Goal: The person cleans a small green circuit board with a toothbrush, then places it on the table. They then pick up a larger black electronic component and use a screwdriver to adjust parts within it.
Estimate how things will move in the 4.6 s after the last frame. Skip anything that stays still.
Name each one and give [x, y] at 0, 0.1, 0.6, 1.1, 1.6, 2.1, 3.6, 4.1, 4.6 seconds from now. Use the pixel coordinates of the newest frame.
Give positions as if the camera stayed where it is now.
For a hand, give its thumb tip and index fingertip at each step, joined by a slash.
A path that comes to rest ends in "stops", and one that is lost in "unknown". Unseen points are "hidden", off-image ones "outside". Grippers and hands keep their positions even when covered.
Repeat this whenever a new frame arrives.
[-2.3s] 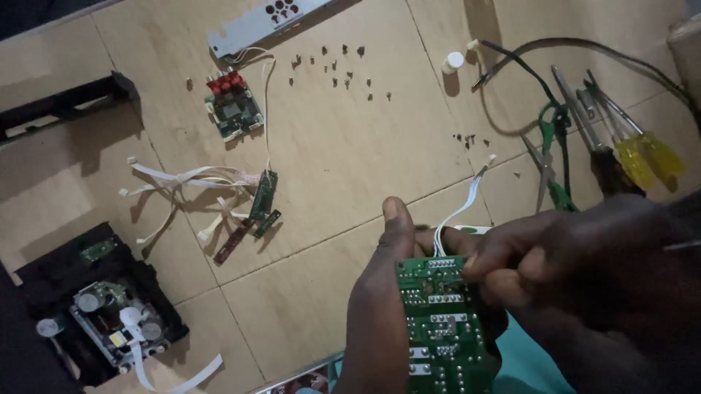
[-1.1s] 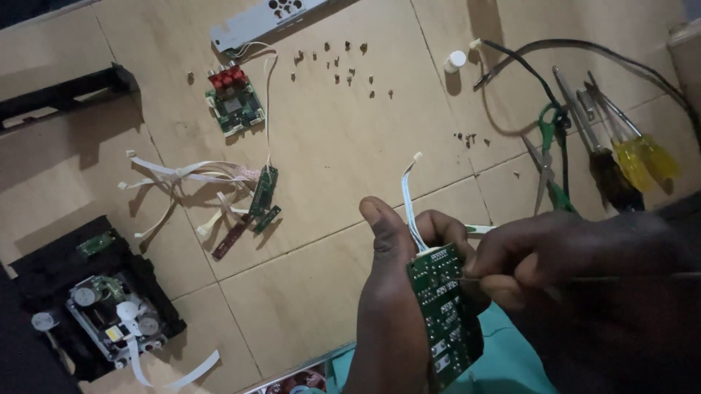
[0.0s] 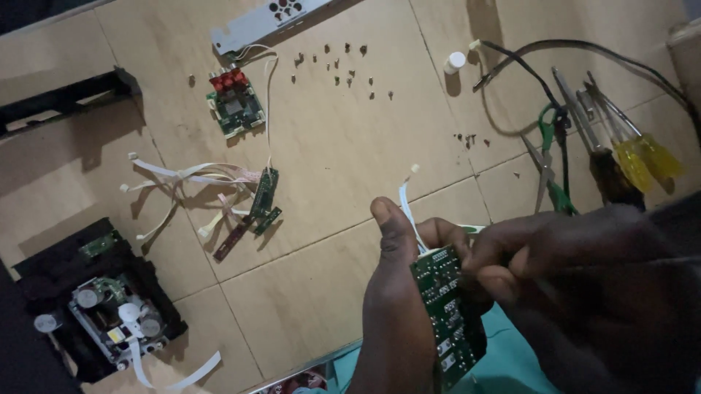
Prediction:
small green circuit board with white cable: [448, 314] [447, 314] [454, 318] [455, 315] [456, 319] [456, 323] stops
thin metal rod tool: [575, 268] [579, 272] [586, 281] [579, 296] [579, 303] [576, 288] [576, 266] [577, 267] [575, 261]
left hand: [371, 200]/[467, 258] [372, 199]/[466, 255] [380, 202]/[475, 259] [382, 194]/[482, 257] [388, 196]/[483, 259] [392, 196]/[483, 265] [401, 191]/[472, 269] [403, 194]/[480, 267] [402, 194]/[482, 274]
right hand: [496, 280]/[522, 258] [488, 281]/[511, 284] [499, 304]/[540, 271] [523, 349]/[517, 291] [540, 344]/[511, 288] [511, 305]/[523, 273] [503, 273]/[546, 257] [503, 278]/[544, 258] [501, 273]/[540, 253]

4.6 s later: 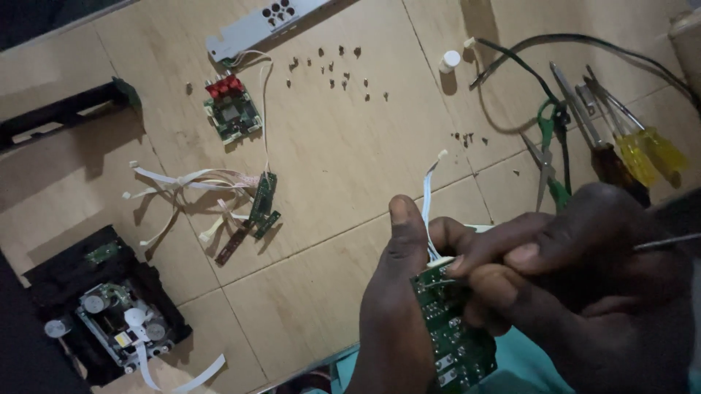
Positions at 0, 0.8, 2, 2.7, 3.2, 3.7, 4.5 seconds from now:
small green circuit board with white cable: [450, 326] [448, 327] [446, 328] [449, 322] [445, 327] [445, 326] [346, 308]
thin metal rod tool: [561, 262] [558, 263] [555, 267] [573, 260] [587, 262] [564, 287] [442, 170]
left hand: [392, 196]/[472, 275] [391, 195]/[468, 272] [389, 200]/[462, 267] [390, 194]/[459, 272] [384, 200]/[453, 244] [392, 201]/[456, 262] [291, 219]/[354, 265]
right hand: [489, 275]/[527, 254] [491, 280]/[524, 263] [487, 293]/[518, 266] [487, 286]/[521, 263] [521, 258]/[567, 249] [473, 286]/[521, 265] [448, 204]/[456, 190]

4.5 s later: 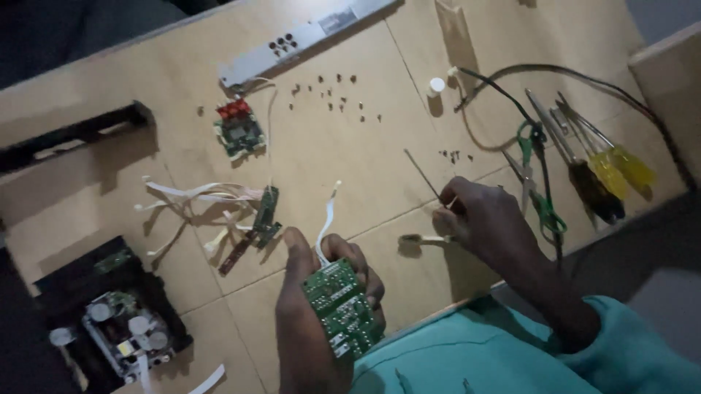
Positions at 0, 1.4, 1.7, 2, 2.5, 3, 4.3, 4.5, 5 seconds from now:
small green circuit board with white cable: [342, 308] [361, 231] [349, 249] [358, 246] [356, 230] [388, 176] [386, 164] [383, 164] [379, 165]
thin metal rod tool: [429, 185] [427, 149] stops
white and green toothbrush: [444, 239] [376, 241] [416, 230] [403, 274] [454, 181] [418, 145] [406, 156] [427, 190] [433, 196]
left hand: [292, 227]/[349, 267] [309, 178]/[353, 182] [285, 193]/[339, 204] [288, 199]/[343, 201] [287, 196]/[351, 193] [317, 192]/[331, 191] [391, 172]/[375, 148] [388, 173]/[373, 149] [396, 178]/[370, 152]
right hand: [436, 217]/[444, 204] [382, 271]/[369, 248] [419, 266]/[409, 255] [417, 306]/[398, 266] [463, 192]/[453, 179] [405, 169]/[401, 154] [404, 182]/[401, 158] [433, 226]/[425, 199] [446, 229]/[436, 209]

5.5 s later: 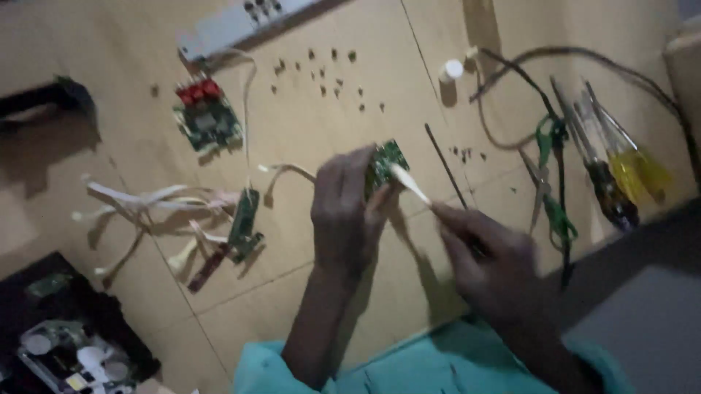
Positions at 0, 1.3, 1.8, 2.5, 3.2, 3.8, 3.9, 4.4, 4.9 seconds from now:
white and green toothbrush: [434, 208] [432, 194] [427, 192] [419, 195] [438, 180] [413, 197] [413, 197] [412, 197] [416, 207]
left hand: [400, 181]/[374, 150] [384, 191]/[364, 149] [379, 193]/[351, 146] [393, 187]/[349, 135] [379, 194]/[341, 131] [376, 198]/[351, 137] [377, 197]/[352, 136] [377, 197]/[354, 138] [374, 195]/[337, 141]
right hand: [445, 231]/[432, 209] [442, 206]/[430, 191] [446, 212]/[429, 189] [428, 215]/[415, 192] [446, 194]/[438, 180] [421, 205]/[408, 193] [422, 207]/[411, 194] [421, 203]/[407, 193] [425, 215]/[416, 202]

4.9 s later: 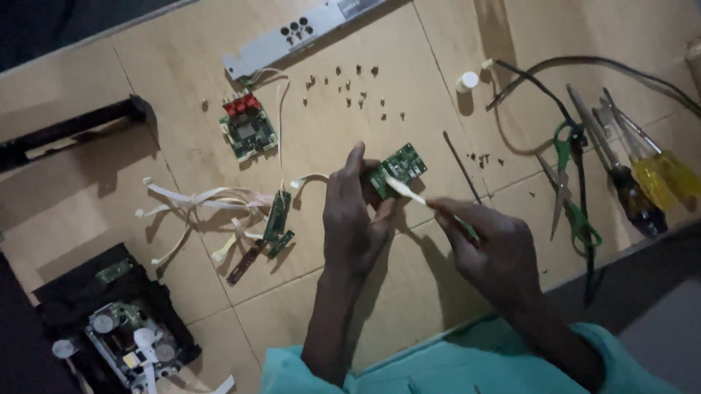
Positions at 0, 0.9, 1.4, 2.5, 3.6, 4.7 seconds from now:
small green circuit board with white cable: [396, 171] [398, 172] [398, 172] [382, 155] [385, 158] [390, 162]
white and green toothbrush: [433, 207] [418, 184] [418, 215] [437, 184] [422, 160] [461, 177]
left hand: [393, 197]/[360, 146] [391, 201]/[354, 143] [401, 202]/[349, 139] [400, 191]/[369, 134] [395, 192]/[370, 139] [403, 192]/[377, 141]
right hand: [441, 214]/[433, 202] [437, 192]/[416, 179] [433, 223]/[415, 211] [440, 194]/[435, 181] [427, 169]/[416, 153] [466, 191]/[458, 173]

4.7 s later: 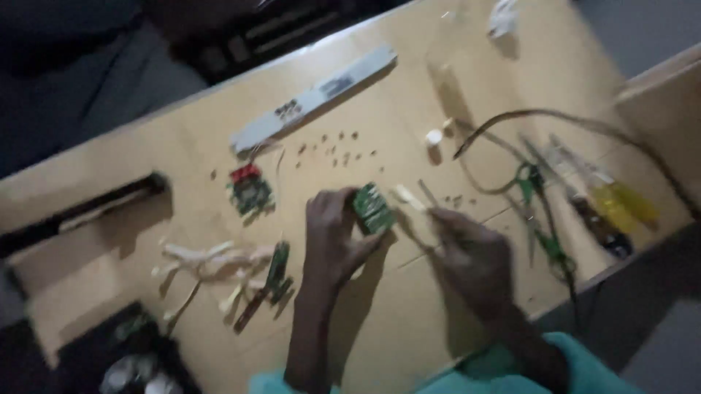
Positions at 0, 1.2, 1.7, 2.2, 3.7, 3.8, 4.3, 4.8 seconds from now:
small green circuit board with white cable: [372, 209] [376, 246] [379, 240] [378, 240] [377, 238] [376, 238] [373, 235] [386, 235]
white and green toothbrush: [434, 218] [454, 240] [411, 257] [402, 248] [401, 237] [409, 249] [400, 249] [420, 247]
left hand: [387, 234]/[360, 192] [386, 287]/[373, 247] [393, 258]/[368, 224] [391, 254]/[366, 221] [390, 251]/[363, 221] [391, 252]/[364, 220] [385, 249]/[358, 219] [400, 250]/[367, 224]
right hand: [439, 229]/[430, 215] [457, 251]/[448, 231] [414, 276]/[406, 249] [403, 265]/[398, 241] [401, 250]/[394, 231] [416, 263]/[402, 248] [411, 269]/[397, 249] [442, 269]/[417, 243]

